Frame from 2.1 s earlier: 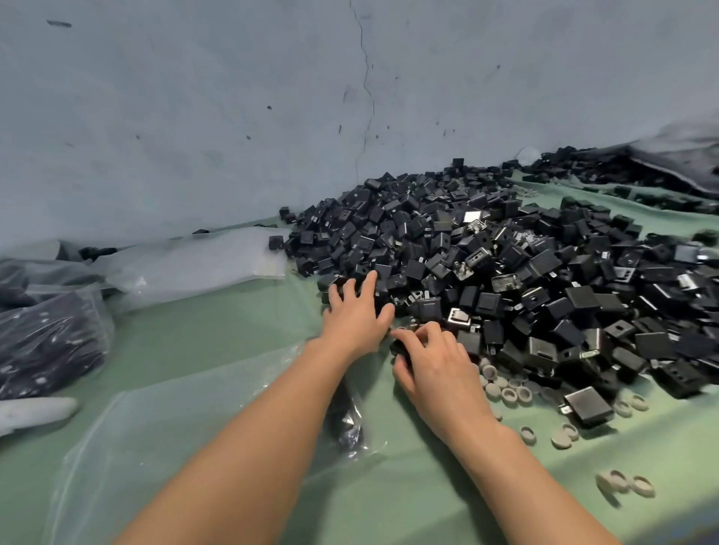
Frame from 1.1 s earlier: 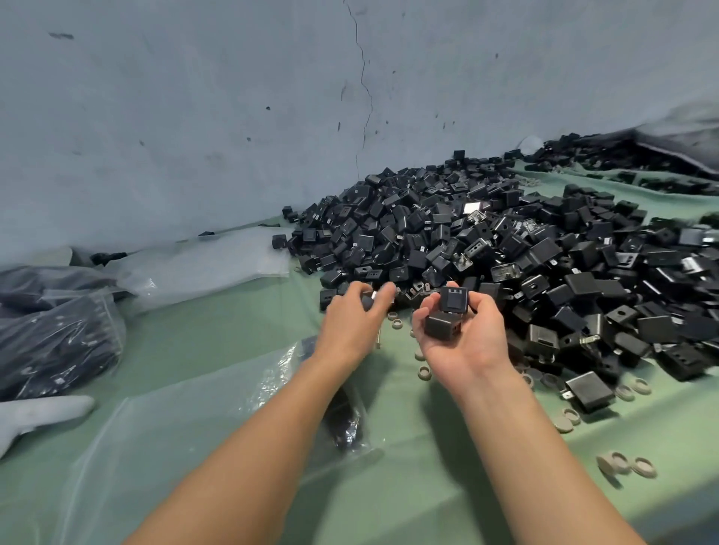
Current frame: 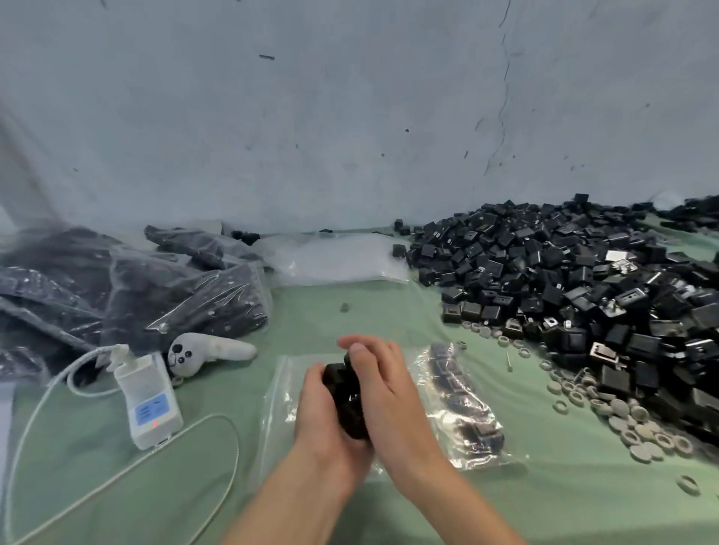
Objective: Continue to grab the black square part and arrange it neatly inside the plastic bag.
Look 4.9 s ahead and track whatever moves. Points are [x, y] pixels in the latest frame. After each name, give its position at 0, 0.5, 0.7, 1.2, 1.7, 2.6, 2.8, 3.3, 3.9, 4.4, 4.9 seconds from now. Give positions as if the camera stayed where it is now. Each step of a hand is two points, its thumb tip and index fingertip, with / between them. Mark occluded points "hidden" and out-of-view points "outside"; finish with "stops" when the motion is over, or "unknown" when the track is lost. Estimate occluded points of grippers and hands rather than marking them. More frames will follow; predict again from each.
clear zip plastic bag: [388, 410] [388, 410] [388, 410] [388, 410] [388, 410] [375, 405] [376, 407] [362, 434] [370, 449] [369, 452] [365, 454]
handful of black square chargers: [346, 397] [337, 415] [322, 398] [211, 428] [222, 420] [263, 395] [269, 393] [295, 416] [327, 443] [336, 448] [341, 452]
left hand: [345, 362]/[364, 360] [332, 361]/[358, 354] [319, 355]/[330, 364] [223, 385]/[218, 397] [241, 375]/[248, 388] [288, 390]/[286, 361] [291, 396]/[294, 373] [298, 427]/[318, 420] [364, 420]/[365, 395] [335, 411]/[352, 406] [349, 422]/[360, 406]
right hand: [353, 347]/[338, 340] [339, 370]/[323, 341] [345, 364]/[334, 327] [343, 415]/[319, 397] [291, 436]/[275, 428] [285, 419]/[279, 421] [284, 423]/[278, 425] [261, 449]/[246, 446] [419, 359]/[427, 335] [414, 369]/[413, 347] [399, 374]/[399, 348]

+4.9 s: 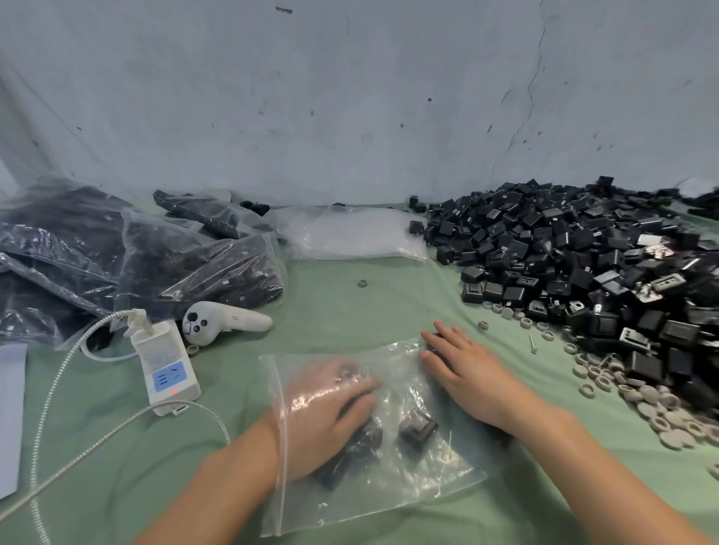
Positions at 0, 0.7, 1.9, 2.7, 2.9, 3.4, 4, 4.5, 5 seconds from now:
handful of black square chargers: [365, 427] [367, 420] [383, 417] [391, 421] [391, 423] [393, 422] [395, 423] [399, 420] [387, 413]
left hand: [376, 397]/[383, 382] [359, 379]/[363, 379] [392, 383]/[400, 374] [417, 383]/[426, 353] [422, 383]/[432, 357] [418, 378]/[411, 372] [413, 377]/[422, 344] [416, 381]/[428, 359] [412, 387]/[405, 386]
right hand: [423, 352]/[421, 326] [417, 360]/[422, 326] [440, 351]/[439, 320] [431, 351]/[431, 320] [428, 354]/[429, 321] [403, 359]/[384, 334] [435, 352]/[430, 323] [429, 356]/[417, 329] [429, 358]/[417, 329]

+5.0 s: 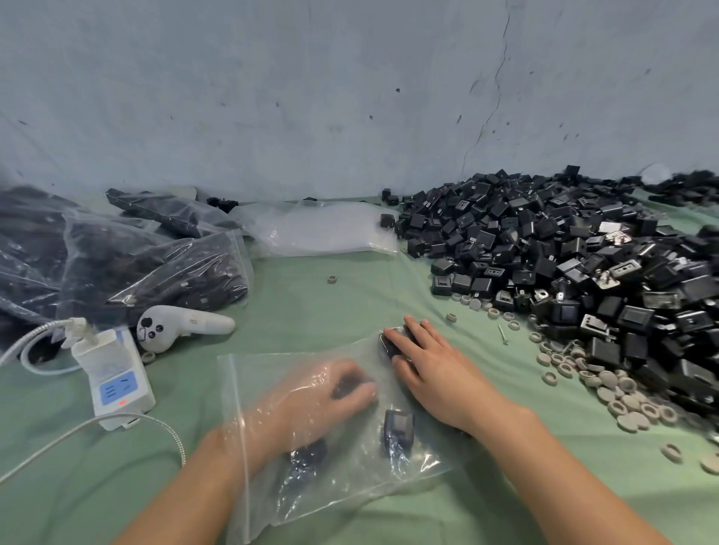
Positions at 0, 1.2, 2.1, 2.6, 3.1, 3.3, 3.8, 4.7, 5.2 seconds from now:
handful of black square chargers: [351, 414] [357, 411] [368, 414] [370, 414] [369, 413] [368, 418] [366, 424] [395, 386] [400, 376]
left hand: [375, 385]/[369, 384] [349, 391]/[371, 380] [389, 393]/[404, 360] [386, 392]/[407, 364] [379, 394]/[406, 355] [389, 386]/[406, 355] [387, 433]/[391, 391] [409, 392]/[409, 374] [412, 381]/[402, 369]
right hand: [395, 354]/[384, 325] [394, 352]/[384, 325] [417, 359]/[400, 324] [415, 360]/[404, 322] [412, 363]/[400, 324] [401, 361]/[382, 328] [399, 357]/[381, 332] [435, 349]/[416, 320] [431, 354]/[416, 328]

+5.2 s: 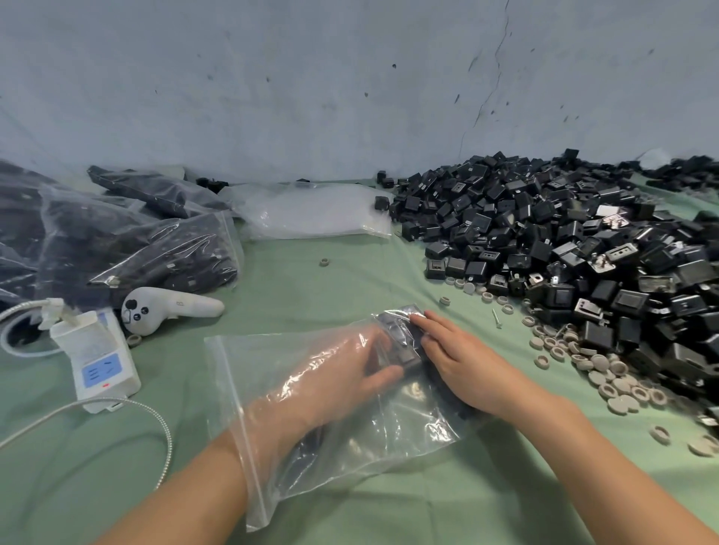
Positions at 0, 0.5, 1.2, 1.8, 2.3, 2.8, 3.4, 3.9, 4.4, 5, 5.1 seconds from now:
handful of black square chargers: [391, 360] [387, 358] [355, 381] [380, 376] [402, 373] [408, 365] [398, 357] [337, 428] [366, 418] [364, 408] [364, 399]
left hand: [403, 364]/[393, 352] [392, 366]/[403, 368] [346, 386]/[351, 369] [384, 393]/[390, 374] [396, 403]/[406, 376] [421, 394]/[399, 396] [335, 397]/[330, 400] [330, 461]/[345, 415] [385, 454]/[388, 402] [378, 406]/[390, 398] [378, 388]/[392, 393]
right hand: [423, 337]/[408, 311] [410, 340]/[400, 312] [407, 334]/[400, 308] [436, 320]/[421, 305] [437, 331]/[417, 315] [432, 337]/[419, 316] [420, 345]/[424, 310] [425, 345]/[431, 318] [431, 334]/[429, 316] [444, 320]/[435, 305] [441, 324]/[433, 309]

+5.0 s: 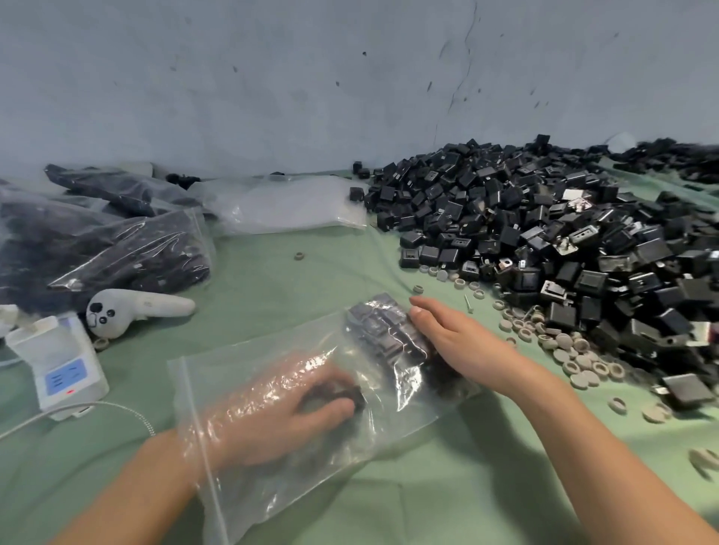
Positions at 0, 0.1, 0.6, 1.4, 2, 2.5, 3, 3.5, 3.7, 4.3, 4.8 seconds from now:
handful of black square chargers: [339, 398] [339, 389] [343, 395] [396, 396] [405, 395] [406, 391] [402, 373] [395, 362] stops
left hand: [349, 395]/[361, 387] [348, 378]/[363, 381] [350, 405]/[364, 378] [397, 416]/[401, 397] [409, 411]/[410, 387] [407, 411]/[399, 406] [423, 399]/[393, 397] [415, 390]/[387, 397] [430, 395]/[414, 402] [423, 392]/[398, 405] [439, 405]/[403, 428]
right hand: [414, 307]/[407, 293] [411, 312]/[405, 297] [413, 312]/[407, 298] [445, 318]/[425, 308] [439, 320]/[422, 312] [439, 319]/[424, 312] [436, 320]/[421, 309] [438, 320]/[420, 310] [463, 314]/[437, 306] [451, 316]/[432, 312] [427, 342]/[423, 318]

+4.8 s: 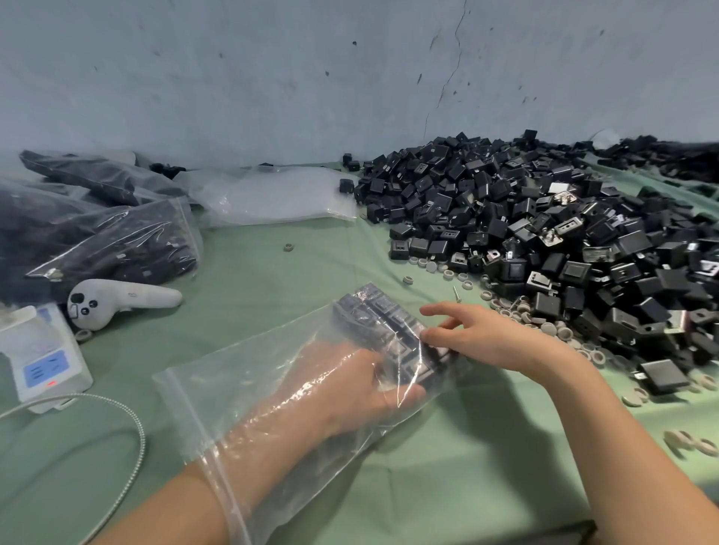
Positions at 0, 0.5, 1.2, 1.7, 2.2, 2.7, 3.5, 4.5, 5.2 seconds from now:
clear zip plastic bag: [307, 401] [305, 400] [304, 396] [278, 382] [294, 354] stops
handful of black square chargers: [384, 351] [383, 349] [377, 329] stops
second handful of black square chargers: hidden hidden hidden hidden [463, 233] [491, 247] [467, 248] [421, 253] [410, 254]
left hand: [428, 392]/[393, 414] [427, 381]/[433, 398] [378, 366]/[367, 385] [172, 354]/[181, 366] [359, 276]/[348, 265] [527, 270]/[499, 244] [482, 263]/[473, 244] [430, 232]/[435, 237] [412, 215]/[428, 222]
right hand: [416, 331]/[413, 308] [440, 381]/[415, 313] [418, 340]/[421, 281] [331, 327]/[336, 295] [447, 224]/[444, 205] [591, 263]/[582, 254] [548, 264]/[545, 252] [464, 268]/[449, 265] [429, 249]/[407, 236]

